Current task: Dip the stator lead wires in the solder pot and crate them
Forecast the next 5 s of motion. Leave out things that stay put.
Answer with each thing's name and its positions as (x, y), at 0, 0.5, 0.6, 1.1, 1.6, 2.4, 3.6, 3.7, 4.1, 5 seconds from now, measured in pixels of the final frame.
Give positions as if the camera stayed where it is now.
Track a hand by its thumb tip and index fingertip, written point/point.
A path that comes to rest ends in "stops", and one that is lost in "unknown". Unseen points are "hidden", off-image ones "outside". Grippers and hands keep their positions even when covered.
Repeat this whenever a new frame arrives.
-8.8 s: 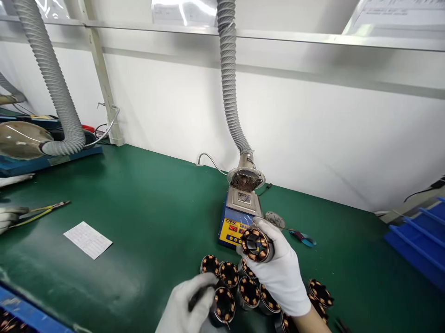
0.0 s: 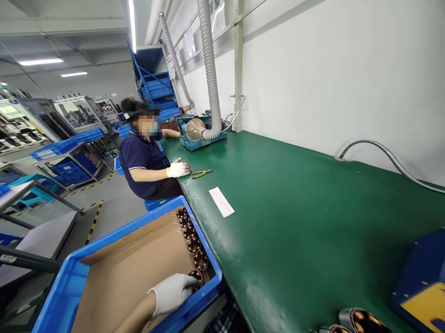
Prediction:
left hand: (189, 291)/(205, 289) (245, 276)/(246, 250) (265, 308)/(266, 270) outside outside outside outside outside outside/(341, 324) outside/(336, 327)

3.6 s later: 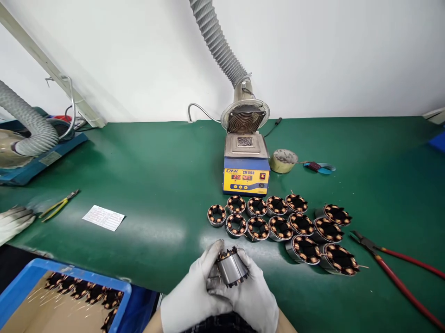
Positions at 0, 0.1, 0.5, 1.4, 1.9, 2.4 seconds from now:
copper-wound metal stator: (232, 267) (233, 269) (232, 275) (218, 267) stops
left hand: (222, 294)/(219, 239) (227, 293)/(228, 246) (197, 234)/(200, 229) (200, 236)/(200, 232) (211, 244)/(209, 234) (217, 248)/(214, 231)
right hand: (239, 246)/(214, 252) (237, 248)/(215, 256) (236, 255)/(214, 262) (208, 271)/(215, 262) (213, 268)/(216, 262) (210, 266)/(216, 262)

